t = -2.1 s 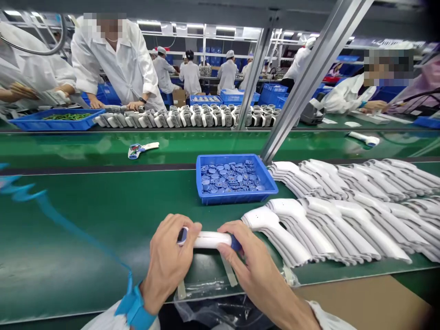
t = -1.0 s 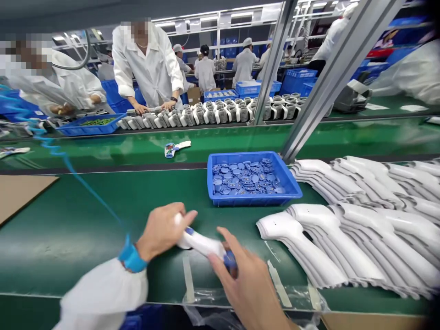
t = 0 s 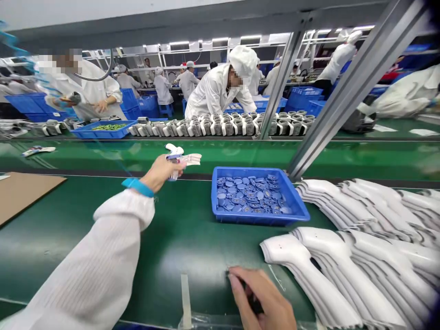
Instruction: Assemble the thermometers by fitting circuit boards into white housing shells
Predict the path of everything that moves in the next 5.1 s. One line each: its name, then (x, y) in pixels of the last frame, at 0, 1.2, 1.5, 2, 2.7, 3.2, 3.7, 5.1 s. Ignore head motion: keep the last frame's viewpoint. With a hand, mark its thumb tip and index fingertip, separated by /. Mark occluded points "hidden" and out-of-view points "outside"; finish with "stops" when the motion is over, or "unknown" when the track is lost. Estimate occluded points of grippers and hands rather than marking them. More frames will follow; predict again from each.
thermometer body with circuit board: (183, 160) (214, 260) (226, 276) (219, 263) (215, 274) (212, 282) (201, 261) (193, 237)
white housing shell: (302, 264) (297, 257) (295, 254) (221, 278) hidden hidden hidden hidden
left hand: (192, 161)/(186, 165) (211, 258)/(213, 250) (222, 267)/(225, 264) (225, 276)/(226, 262) (217, 282)/(220, 284) (216, 283)/(223, 276) (215, 272)/(213, 266) (183, 244)/(181, 241)
right hand: (237, 280)/(230, 274) (305, 286)/(317, 268) (302, 275)/(315, 262) (237, 290)/(235, 269) (206, 233)/(214, 263) (215, 234)/(223, 272) (199, 228)/(210, 256) (225, 193)/(229, 192)

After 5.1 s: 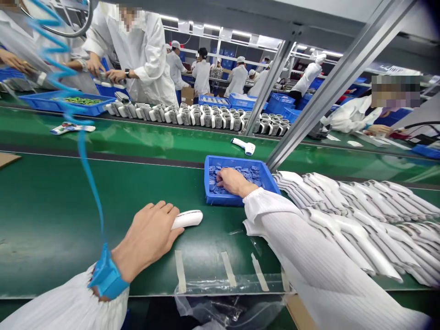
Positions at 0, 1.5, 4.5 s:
thermometer body with circuit board: (186, 219) (232, 237) (230, 151)
thermometer body with circuit board: (72, 128) (72, 128) (160, 160)
left hand: (178, 224)/(175, 222) (220, 244)/(213, 242) (150, 184)/(150, 177)
right hand: (215, 180)/(218, 180) (231, 239)/(224, 231) (246, 211)/(214, 227)

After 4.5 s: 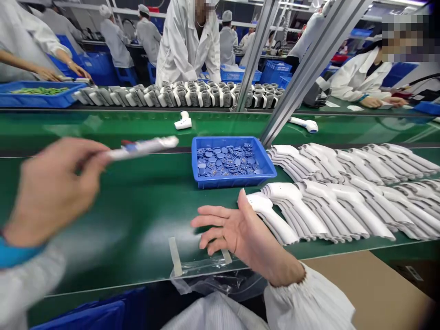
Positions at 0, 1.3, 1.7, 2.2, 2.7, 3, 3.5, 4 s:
thermometer body with circuit board: (137, 148) (195, 228) (195, 223) (193, 222) (197, 223) (207, 223) (205, 232) (173, 242)
white housing shell: (267, 211) hidden (261, 208) (249, 210) (199, 235) (204, 231) (201, 236) hidden
left hand: (123, 176)/(123, 169) (197, 222)/(195, 214) (187, 211)/(190, 207) (192, 210)/(196, 205) (203, 233)/(201, 211) (198, 238)/(195, 211) (198, 243)/(194, 222) (197, 229)/(197, 232)
right hand: (234, 193)/(200, 213) (229, 219)/(229, 228) (260, 218)/(266, 208) (251, 222)/(261, 204) (199, 240)/(204, 219) (207, 245)/(204, 224) (211, 242)/(204, 237) (173, 194)/(187, 216)

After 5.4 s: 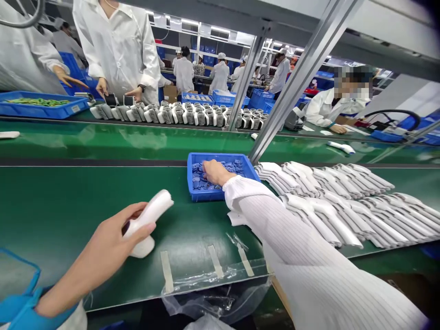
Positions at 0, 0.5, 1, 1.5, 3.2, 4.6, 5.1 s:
thermometer body with circuit board: (146, 220) (184, 211) (194, 217) (209, 229) (196, 140) stops
thermometer body with circuit board: (8, 135) (8, 135) (8, 135) (8, 135) (8, 135) (8, 135) (130, 140)
small blue battery cap: hidden (203, 200) (205, 205) (224, 230) hidden hidden hidden
left hand: (154, 220)/(151, 210) (193, 215)/(192, 205) (194, 219)/(197, 203) (195, 221)/(193, 224) (159, 142)/(151, 146) (169, 213)/(167, 218) (135, 144)/(117, 150)
right hand: (202, 174)/(202, 169) (201, 200)/(196, 193) (200, 211)/(198, 201) (215, 232)/(209, 226) (271, 235)/(267, 232) (227, 303)/(220, 289) unknown

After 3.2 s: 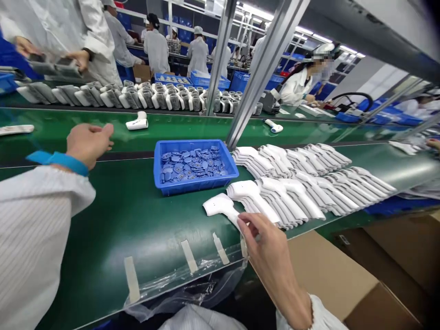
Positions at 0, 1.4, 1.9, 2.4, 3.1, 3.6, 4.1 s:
thermometer body with circuit board: (15, 129) (15, 129) (71, 127) (99, 180) (133, 264) (126, 242) (127, 242)
left hand: (114, 129)/(106, 135) (128, 215)/(128, 220) (83, 133)/(56, 142) (84, 219)/(79, 218) (169, 248)/(172, 244) (155, 227)/(161, 222) (162, 232)/(162, 225)
right hand: (245, 221)/(241, 218) (207, 289)/(200, 277) unknown

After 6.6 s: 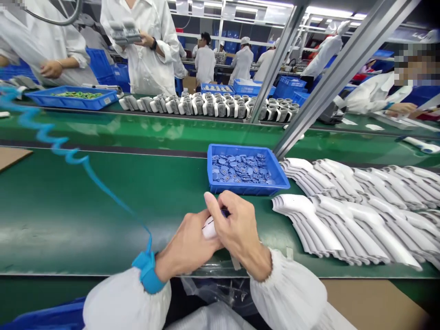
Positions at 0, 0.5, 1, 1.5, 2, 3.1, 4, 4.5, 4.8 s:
thermometer body with circuit board: (212, 226) (215, 232) (220, 220) (223, 218) (207, 216) (224, 211) (215, 234) (224, 233) (237, 247)
small blue battery cap: hidden hidden hidden hidden hidden hidden (243, 252) (256, 255) hidden
left hand: (226, 235)/(225, 235) (225, 232)/(223, 226) (225, 224)/(225, 217) (227, 223)/(222, 221) (200, 217)/(199, 212) (225, 214)/(222, 207) (194, 201)/(200, 219) (228, 220)/(219, 208) (243, 276)/(245, 216)
right hand: (208, 198)/(219, 219) (217, 187)/(223, 215) (224, 182)/(225, 207) (225, 177)/(223, 202) (218, 167)/(221, 165) (236, 209)/(228, 199) (229, 229)/(226, 251) (228, 243)/(221, 250) (248, 259)/(237, 249)

